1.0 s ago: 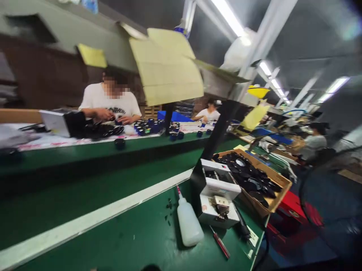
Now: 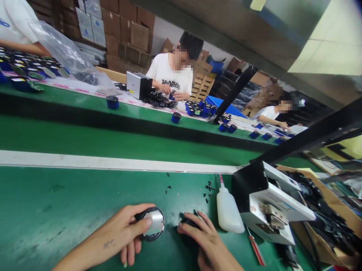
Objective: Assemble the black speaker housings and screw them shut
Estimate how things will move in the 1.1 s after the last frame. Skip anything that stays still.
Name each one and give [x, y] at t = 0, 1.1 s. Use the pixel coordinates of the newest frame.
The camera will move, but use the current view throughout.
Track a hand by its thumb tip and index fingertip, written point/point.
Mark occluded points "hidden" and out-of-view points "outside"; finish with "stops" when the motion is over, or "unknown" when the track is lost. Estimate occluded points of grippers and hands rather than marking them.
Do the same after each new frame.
right hand: [209, 248]/[184, 225] [193, 242]/[184, 218]

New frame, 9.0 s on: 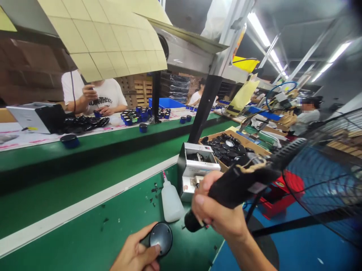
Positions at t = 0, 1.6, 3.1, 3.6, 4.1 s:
black electric screwdriver: [235, 188] [197, 193] [258, 172] [223, 159] [224, 160]
right hand: [197, 195]/[205, 189] [164, 212]/[173, 202] [208, 178]/[213, 166] [205, 156]/[209, 153] [206, 162]/[213, 154]

